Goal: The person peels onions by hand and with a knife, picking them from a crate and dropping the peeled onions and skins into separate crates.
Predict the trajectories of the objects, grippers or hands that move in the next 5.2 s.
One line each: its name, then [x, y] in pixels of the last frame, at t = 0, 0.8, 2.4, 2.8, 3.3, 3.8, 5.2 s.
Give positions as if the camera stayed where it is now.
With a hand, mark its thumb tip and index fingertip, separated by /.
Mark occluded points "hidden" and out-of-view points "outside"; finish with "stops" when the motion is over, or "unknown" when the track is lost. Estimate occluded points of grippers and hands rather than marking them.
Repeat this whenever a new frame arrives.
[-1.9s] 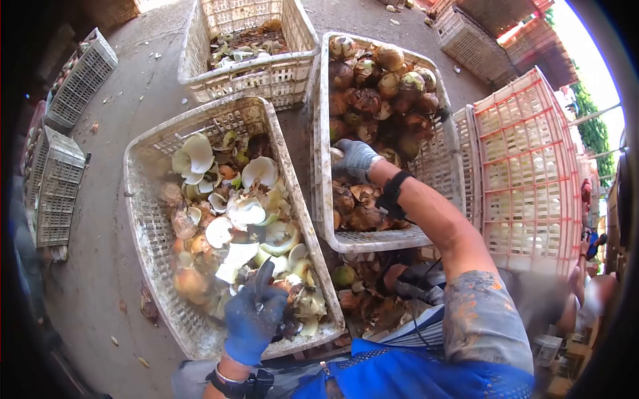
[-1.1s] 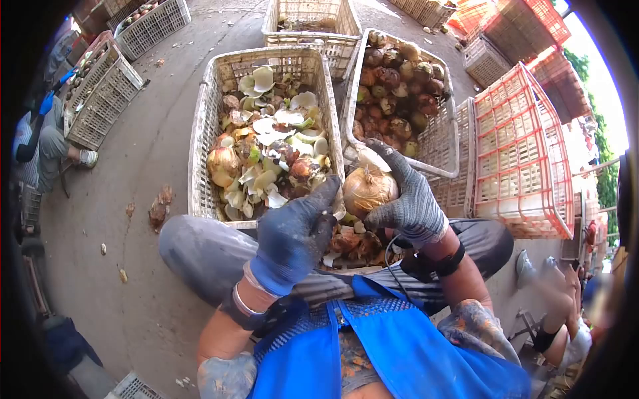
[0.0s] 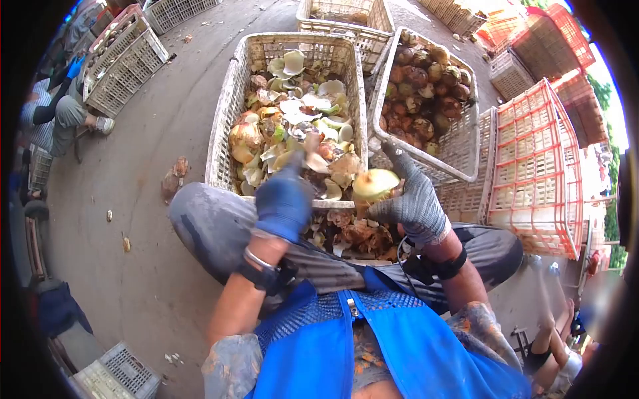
curved knife: [358, 195] [335, 183] [344, 197] [348, 195] [355, 195] [301, 168] [363, 187]
tan onion: [376, 192] [373, 172] [373, 193] [372, 197] [373, 204] [356, 184] [388, 188]
left hand: [302, 182]/[308, 155] [346, 214]/[348, 176] [346, 206]/[351, 180] [340, 202]/[351, 173] [349, 202]/[354, 176] [331, 198]/[337, 186] [344, 200]/[354, 174]
right hand: [364, 212]/[386, 142] [365, 202]/[387, 141] [356, 208]/[364, 174] [387, 195]/[365, 171] [375, 211]/[362, 182] [365, 203]/[369, 156] [381, 206]/[391, 158]

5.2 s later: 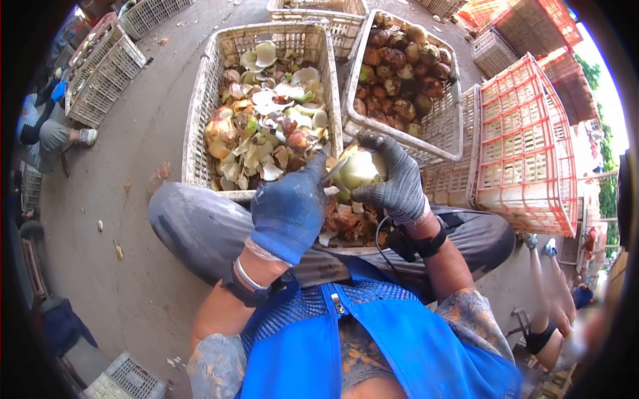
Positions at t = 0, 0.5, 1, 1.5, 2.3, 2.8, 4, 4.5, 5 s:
curved knife: [333, 172] [314, 168] [313, 154] [298, 154] [315, 174] [323, 174] [306, 169] [314, 154] hidden
tan onion: [360, 171] [354, 194] [347, 189] [342, 185] [347, 185] [347, 197] [334, 185] [327, 185] [362, 161]
left hand: [315, 186]/[324, 159] [326, 191]/[327, 175] [327, 176]/[323, 171] [322, 174]/[319, 170] [296, 191]/[313, 162] [328, 195]/[328, 169] [321, 176]/[313, 150] [300, 168]/[305, 144] [275, 134]/[253, 100]
right hand: [353, 190]/[362, 139] [367, 210]/[347, 164] [346, 205]/[347, 152] [331, 208]/[340, 155] [340, 199]/[344, 142] [345, 215]/[335, 159] [326, 200]/[327, 165] [321, 199]/[325, 159] [381, 143]/[359, 142]

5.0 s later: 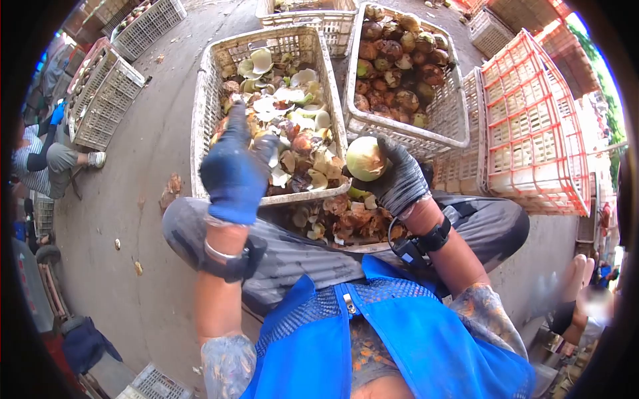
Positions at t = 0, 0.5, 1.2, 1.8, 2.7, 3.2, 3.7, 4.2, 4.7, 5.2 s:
curved knife: hidden hidden hidden [285, 112] [285, 97] [308, 115] [346, 180] [289, 173] [322, 177] [344, 205]
tan onion: [366, 159] [366, 159] [524, 92] hidden hidden hidden hidden hidden hidden hidden
reddish-brown onion: hidden hidden hidden [418, 118] [395, 79] [349, 134] [357, 163] [380, 150] [371, 183] [370, 191]
left hand: [276, 141]/[250, 109] [305, 138]/[299, 125] [246, 168]/[240, 142] [294, 129]/[288, 101] [301, 112]/[293, 96] [334, 163]/[317, 110] [318, 178]/[317, 130] [299, 177]/[290, 146] [333, 189]/[348, 155] [321, 203]/[335, 173]
right hand: [383, 138]/[361, 140] [386, 140]/[366, 139] [539, 111]/[509, 88] [419, 96]/[413, 78] [395, 89]/[387, 65] [345, 166]/[347, 101] [339, 200]/[360, 123] [375, 185]/[392, 107] [360, 203]/[364, 149] [355, 214]/[363, 145]

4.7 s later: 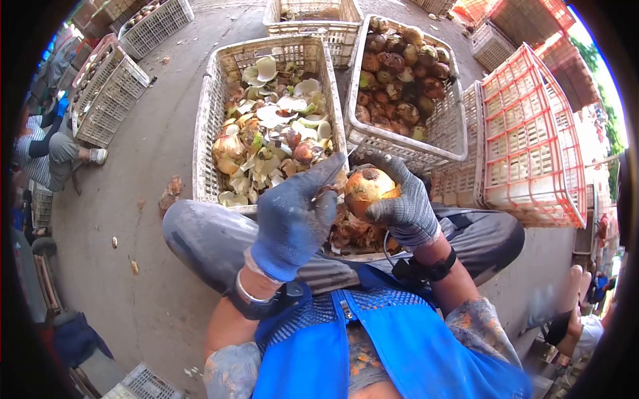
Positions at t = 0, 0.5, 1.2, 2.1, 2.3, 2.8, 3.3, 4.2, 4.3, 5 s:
curved knife: [323, 187] [343, 215] [320, 182] [343, 191] [302, 169] [294, 177] [290, 179] [294, 160] [312, 170] [273, 133]
reddish-brown onion: [370, 194] [369, 201] [352, 182] [372, 167] [363, 181] [351, 188] [342, 188] [352, 177] [348, 177] [338, 186]
left hand: [334, 199]/[349, 167] [321, 211]/[336, 183] [335, 198]/[338, 189] [327, 203]/[333, 177] [329, 188]/[327, 162] [314, 195]/[313, 167] [316, 192]/[305, 163] [320, 165]/[301, 142] [330, 173]/[313, 150] [296, 145]/[286, 127]
right hand: [359, 213]/[364, 161] [355, 224]/[363, 157] [341, 201]/[354, 147] [359, 182]/[382, 124] [360, 187]/[365, 143] [340, 195]/[356, 151] [330, 204]/[347, 158] [362, 180]/[349, 152] [357, 182]/[348, 152] [354, 167]/[333, 161]

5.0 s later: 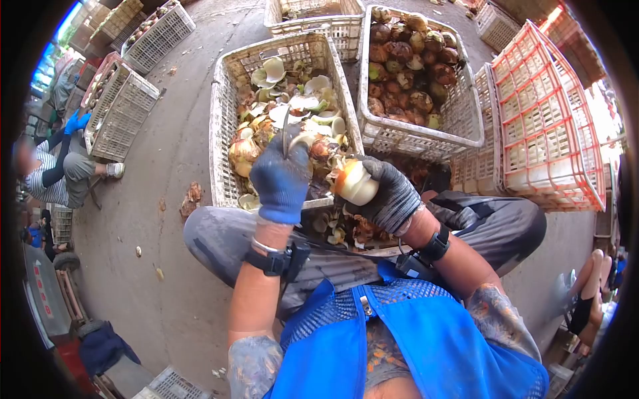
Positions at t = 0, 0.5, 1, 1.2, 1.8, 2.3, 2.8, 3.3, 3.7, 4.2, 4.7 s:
curved knife: [286, 135] [334, 154] [321, 145] [316, 142] [303, 134] [306, 133] [312, 135] [312, 140] [312, 139] [296, 124] [326, 133]
reddish-brown onion: [355, 183] [357, 190] [400, 172] [557, 89] hidden hidden hidden hidden hidden hidden hidden
flaky yellow-brown onion: [420, 101] [420, 101] [420, 101] [420, 101] [420, 101] [420, 101] [420, 101] [417, 96] [413, 91] [407, 83] [362, 140]
left hand: [309, 144]/[298, 127] [332, 171]/[327, 136] [274, 156]/[265, 133] [276, 180]/[274, 160] [308, 139]/[313, 116] [310, 138]/[315, 116] [309, 141]/[317, 116] [308, 146]/[315, 121] [310, 145]/[316, 121] [316, 136]/[308, 114] [351, 165]/[329, 115]
right hand: [369, 162]/[348, 157] [372, 174]/[344, 154] [431, 148]/[397, 144] [571, 120]/[544, 83] [431, 109]/[432, 95] [421, 133]/[418, 125] [386, 144]/[391, 141] [414, 101]/[412, 94] [418, 109]/[417, 104] [403, 74]/[399, 65] [364, 151]/[362, 98]

